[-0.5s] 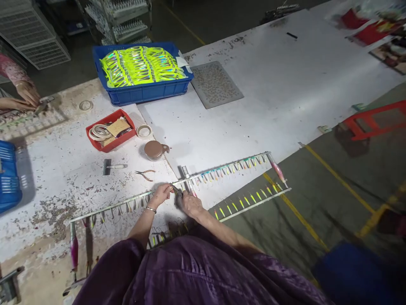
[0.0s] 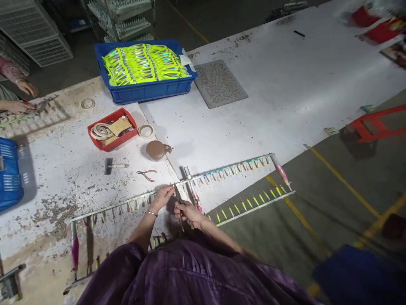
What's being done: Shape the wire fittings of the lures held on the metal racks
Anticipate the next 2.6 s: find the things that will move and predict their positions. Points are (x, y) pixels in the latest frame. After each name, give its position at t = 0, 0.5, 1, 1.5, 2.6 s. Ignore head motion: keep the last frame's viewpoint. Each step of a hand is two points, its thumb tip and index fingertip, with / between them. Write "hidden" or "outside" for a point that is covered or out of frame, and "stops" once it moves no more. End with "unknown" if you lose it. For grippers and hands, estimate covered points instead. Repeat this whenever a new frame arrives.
black-handled pliers: hidden (181, 204) (186, 201) (184, 193) (185, 194)
left hand: (174, 189)/(173, 195) (175, 189)/(176, 195) (176, 189)/(178, 192) (176, 187)/(177, 193) (177, 189)/(180, 191)

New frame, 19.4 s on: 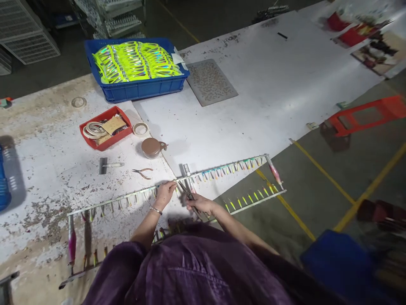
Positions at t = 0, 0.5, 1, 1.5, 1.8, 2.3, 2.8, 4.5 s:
black-handled pliers: (188, 198) (183, 201) (183, 207) (180, 206) (177, 206) (177, 207) (176, 207) (194, 205)
right hand: (184, 203)/(187, 202) (179, 203)/(178, 203) (178, 201)/(175, 203) (176, 202)/(171, 205) (173, 208)/(171, 206) (172, 207)/(168, 208) (172, 207)/(169, 208) (196, 217)/(196, 215)

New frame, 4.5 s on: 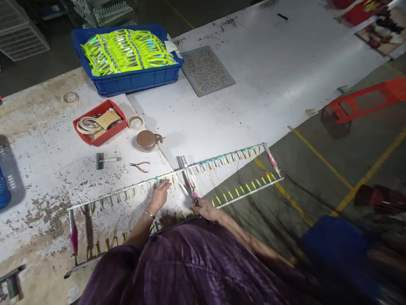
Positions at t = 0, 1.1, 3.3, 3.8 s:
black-handled pliers: (192, 197) (183, 187) (189, 139) (189, 139)
left hand: (164, 190)/(172, 186) (174, 179)/(177, 180) (139, 201)/(140, 205) (133, 253)/(131, 246)
right hand: (194, 208)/(194, 206) (178, 194)/(180, 194) (197, 192)/(196, 191) (191, 197)/(194, 194)

